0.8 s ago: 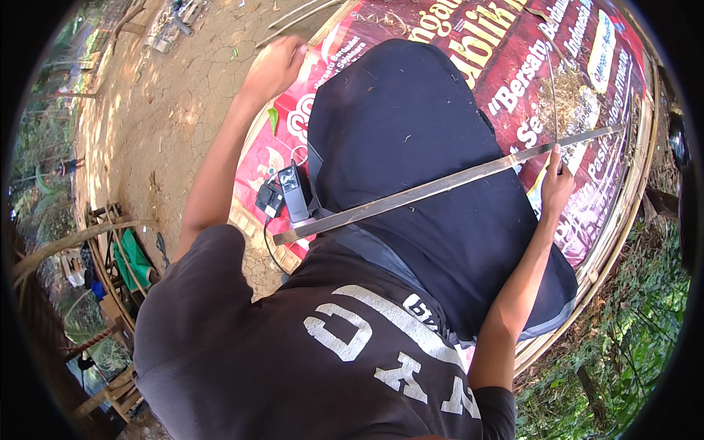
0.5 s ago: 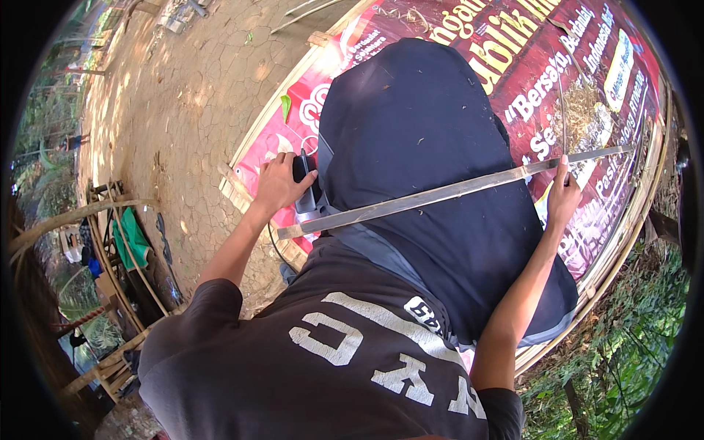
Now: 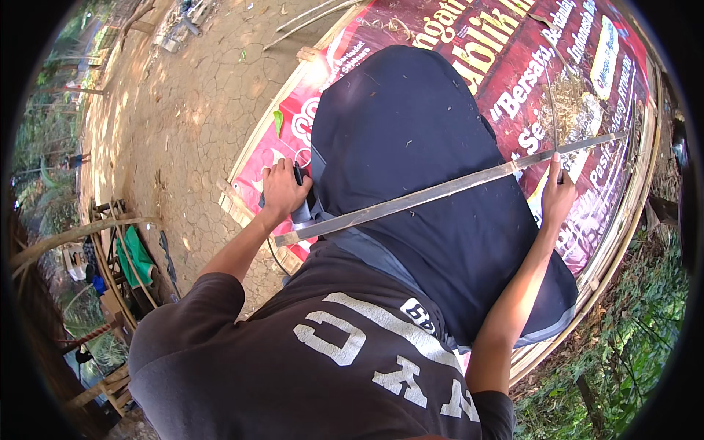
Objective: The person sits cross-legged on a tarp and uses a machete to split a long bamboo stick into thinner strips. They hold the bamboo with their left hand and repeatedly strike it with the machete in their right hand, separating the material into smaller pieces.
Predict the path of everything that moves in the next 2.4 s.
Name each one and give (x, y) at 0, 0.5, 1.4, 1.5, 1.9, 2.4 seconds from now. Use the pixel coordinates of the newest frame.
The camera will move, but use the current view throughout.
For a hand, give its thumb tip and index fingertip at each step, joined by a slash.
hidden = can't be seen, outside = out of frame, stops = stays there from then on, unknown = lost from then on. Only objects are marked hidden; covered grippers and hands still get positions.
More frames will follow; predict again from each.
machete with dark handle: (554, 130) (551, 133) (543, 129) (542, 129) (540, 131) (538, 136)
long flat bamboo strip: (453, 186) (452, 192) (453, 206) (452, 206) (451, 205) (449, 201)
left hand: (307, 178)/(291, 169) (309, 179)/(293, 165) (310, 184)/(293, 168) (310, 184)/(293, 168) (310, 181)/(293, 167) (304, 160)/(298, 157)
right hand: (555, 154)/(554, 179) (552, 155)/(551, 177) (546, 160)/(548, 183) stops

